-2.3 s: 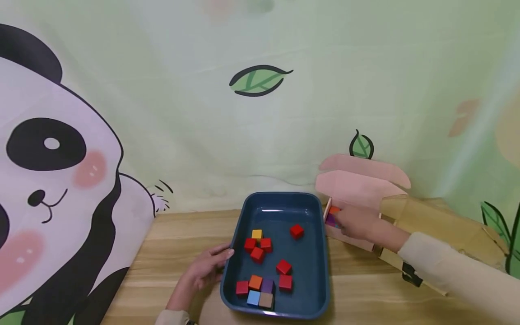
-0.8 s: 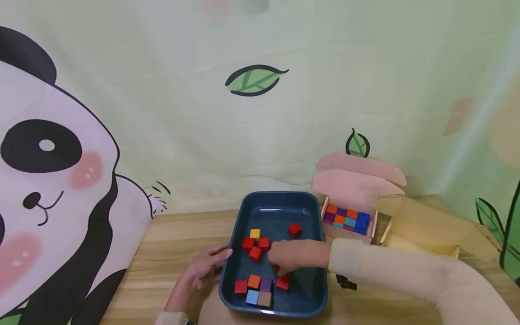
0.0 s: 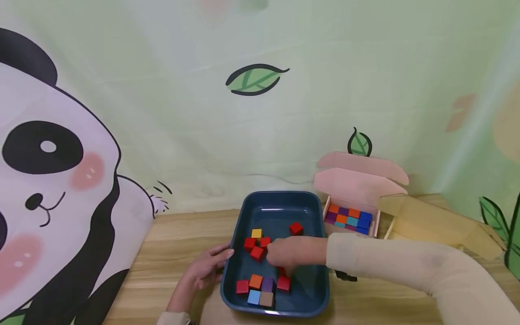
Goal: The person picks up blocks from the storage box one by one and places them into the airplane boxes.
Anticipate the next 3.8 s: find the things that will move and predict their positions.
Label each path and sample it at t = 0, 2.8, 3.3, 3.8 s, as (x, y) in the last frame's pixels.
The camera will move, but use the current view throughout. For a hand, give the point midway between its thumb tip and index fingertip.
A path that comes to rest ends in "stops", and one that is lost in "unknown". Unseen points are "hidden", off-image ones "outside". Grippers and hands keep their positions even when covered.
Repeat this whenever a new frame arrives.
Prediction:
red block: (282, 270) hidden (383, 244) (386, 245)

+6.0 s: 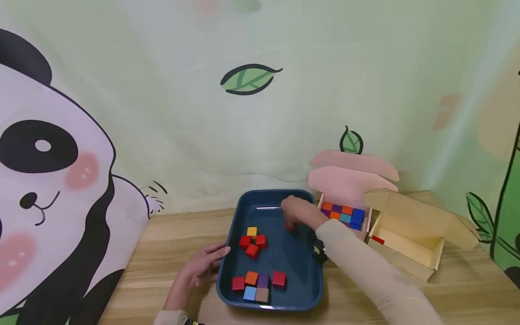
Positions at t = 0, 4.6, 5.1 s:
red block: (291, 227) hidden (381, 233)
right hand: (286, 219) (324, 231) (268, 267)

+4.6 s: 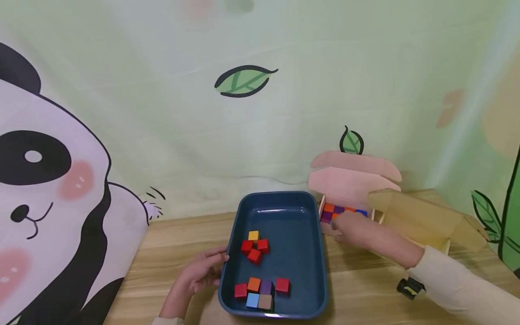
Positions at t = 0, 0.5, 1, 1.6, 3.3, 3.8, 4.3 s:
red block: (282, 285) (282, 285) (279, 285) (295, 257) (397, 240) (391, 233) (386, 228)
right hand: (325, 234) (269, 272) (275, 278) (289, 251) (384, 229) (383, 220) (377, 220)

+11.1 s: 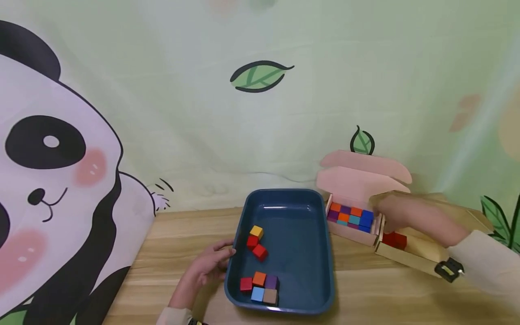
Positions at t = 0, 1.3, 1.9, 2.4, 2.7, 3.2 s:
yellow block: (257, 232) (254, 232) (272, 221) (350, 223) (388, 224) (404, 239)

